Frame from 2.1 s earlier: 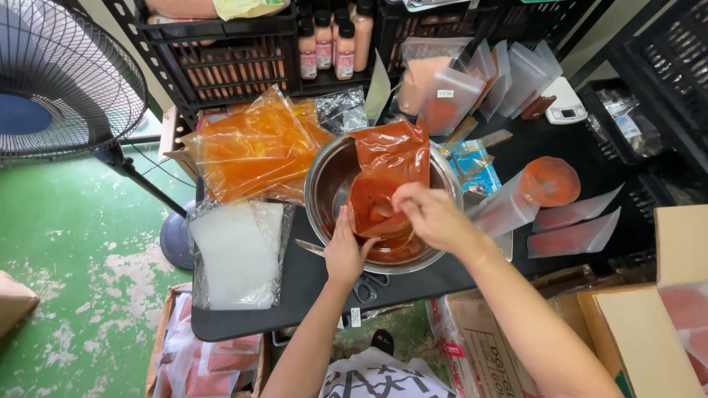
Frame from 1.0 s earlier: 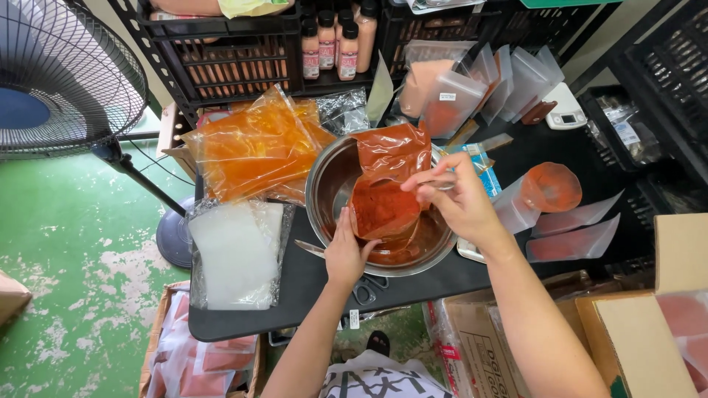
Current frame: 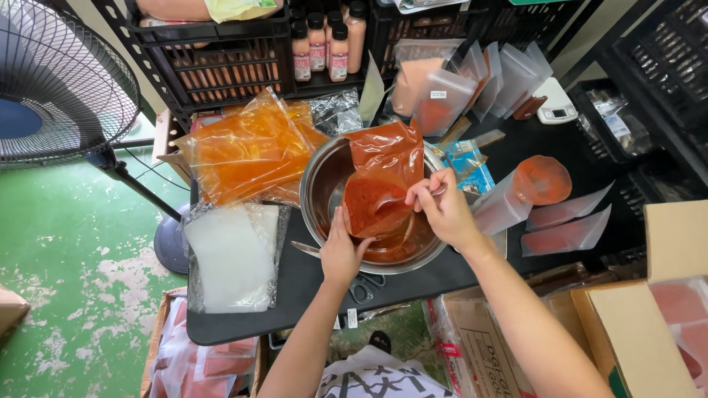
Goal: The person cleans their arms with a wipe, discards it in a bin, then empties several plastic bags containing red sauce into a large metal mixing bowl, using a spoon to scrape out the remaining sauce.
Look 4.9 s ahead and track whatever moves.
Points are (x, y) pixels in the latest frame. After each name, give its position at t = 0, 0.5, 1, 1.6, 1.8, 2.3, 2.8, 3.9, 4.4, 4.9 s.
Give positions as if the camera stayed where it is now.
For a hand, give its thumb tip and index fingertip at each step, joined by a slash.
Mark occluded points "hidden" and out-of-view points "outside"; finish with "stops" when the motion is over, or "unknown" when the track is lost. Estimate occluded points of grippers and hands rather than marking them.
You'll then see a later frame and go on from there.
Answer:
metal spoon: (407, 200) (416, 192) (401, 199) (409, 188) (401, 204) (412, 184) (399, 203) (391, 205) (401, 187) (388, 196)
right hand: (422, 185)/(433, 187) (431, 178)/(441, 179) (417, 183)/(425, 180) (422, 174)/(432, 173) (415, 182)/(423, 181) (430, 169)/(439, 168) (420, 181)/(427, 179) (387, 200)/(401, 202) (405, 181)/(415, 184) (399, 186)/(408, 185)

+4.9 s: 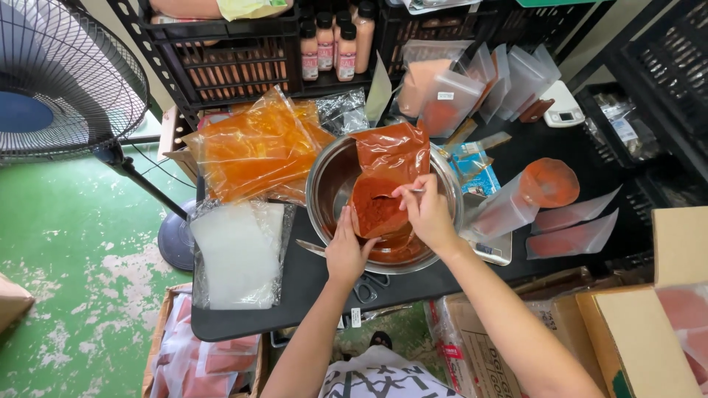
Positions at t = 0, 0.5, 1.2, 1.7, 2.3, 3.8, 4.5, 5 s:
metal spoon: (396, 195) (401, 186) (403, 191) (408, 199) (414, 196) (422, 198) (425, 193) (401, 216)
right hand: (408, 185)/(416, 184) (412, 182)/(422, 184) (413, 190)/(426, 191) (419, 193)/(435, 196) (427, 192)/(441, 195) (438, 195)/(452, 194) (441, 190)/(456, 190) (412, 211)/(425, 212)

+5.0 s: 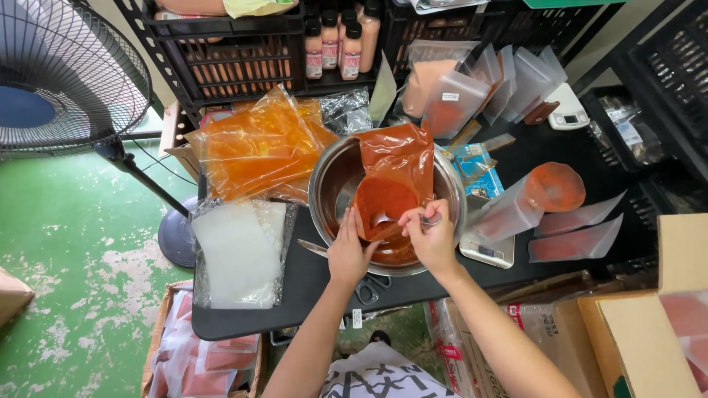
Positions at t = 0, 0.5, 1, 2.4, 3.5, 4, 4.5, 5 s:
metal spoon: (404, 220) (412, 208) (398, 215) (391, 219) (432, 199) (410, 206) (405, 207) (403, 207)
right hand: (415, 215)/(428, 216) (430, 204)/(445, 205) (412, 209)/(425, 210) (383, 223)/(389, 221) (447, 191)/(462, 194) (426, 196)/(437, 199) (421, 199)/(434, 205) (412, 199)/(425, 206)

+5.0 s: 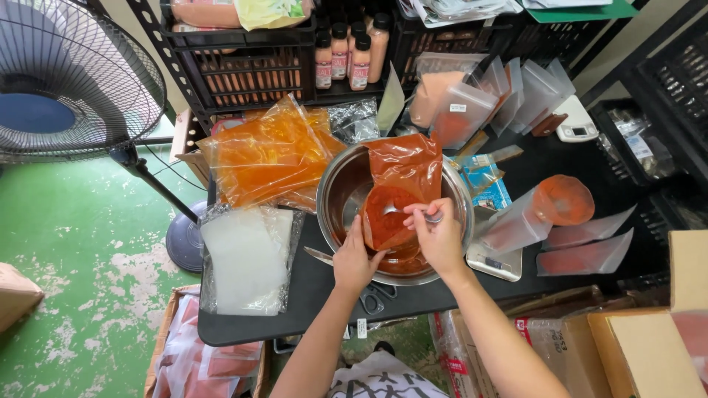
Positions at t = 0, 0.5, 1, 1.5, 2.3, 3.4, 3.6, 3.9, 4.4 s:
metal spoon: (409, 213) (420, 202) (414, 215) (399, 231) (386, 220) (377, 230) (378, 227) (413, 219) (393, 221)
left hand: (387, 248)/(357, 213) (387, 249)/(357, 214) (347, 222)/(347, 201) (342, 193)/(361, 181) (342, 185)/(363, 179) (331, 179)/(358, 175) stops
right hand: (419, 206)/(432, 213) (432, 203)/(445, 211) (433, 221)/(439, 226) (410, 250)/(406, 244) (394, 242)/(393, 245) (383, 249)/(383, 259) (383, 245)/(385, 256) (413, 240)/(414, 254) (398, 240)/(398, 251)

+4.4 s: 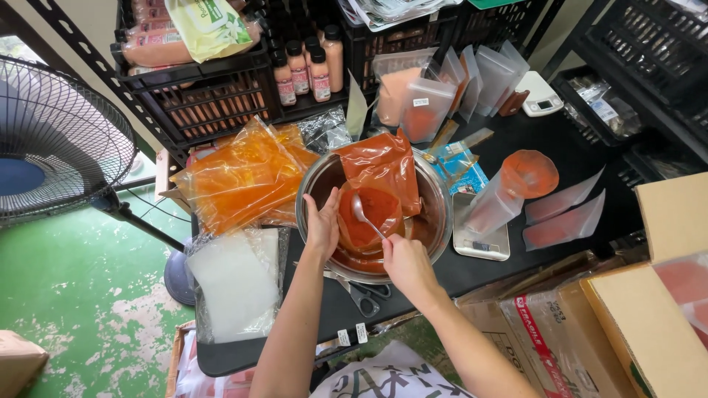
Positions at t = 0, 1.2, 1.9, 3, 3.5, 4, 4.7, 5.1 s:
metal spoon: (373, 226) (364, 229) (381, 237) (367, 239) (366, 244) (362, 246) (371, 231) (371, 222)
right hand: (381, 243)/(384, 253) (375, 252)/(380, 262) (390, 258)/(394, 265) (377, 259)/(379, 268) (370, 262)/(373, 266) (367, 263)/(371, 267) (383, 257)/(382, 262) (381, 242)/(383, 248)

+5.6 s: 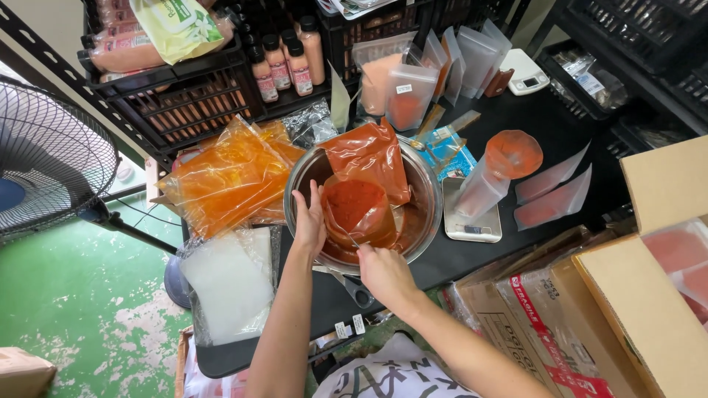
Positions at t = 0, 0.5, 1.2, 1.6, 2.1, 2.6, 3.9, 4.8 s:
metal spoon: (352, 239) (360, 224) (353, 233) (360, 225) (357, 225) (353, 223) (355, 216) (364, 226)
left hand: (290, 190)/(314, 180) (287, 197)/(322, 189) (293, 193)/(326, 188) (285, 198)/(317, 187) (283, 196)/(314, 185) (287, 194)/(322, 185) (290, 185)/(324, 178) (283, 188)/(313, 180)
right hand: (360, 256)/(363, 260) (372, 239)/(372, 249) (362, 253)/(364, 254) (374, 242)/(375, 251) (369, 243)/(369, 253) (360, 237)/(361, 247) (363, 234)/(364, 241) (387, 251)/(387, 251)

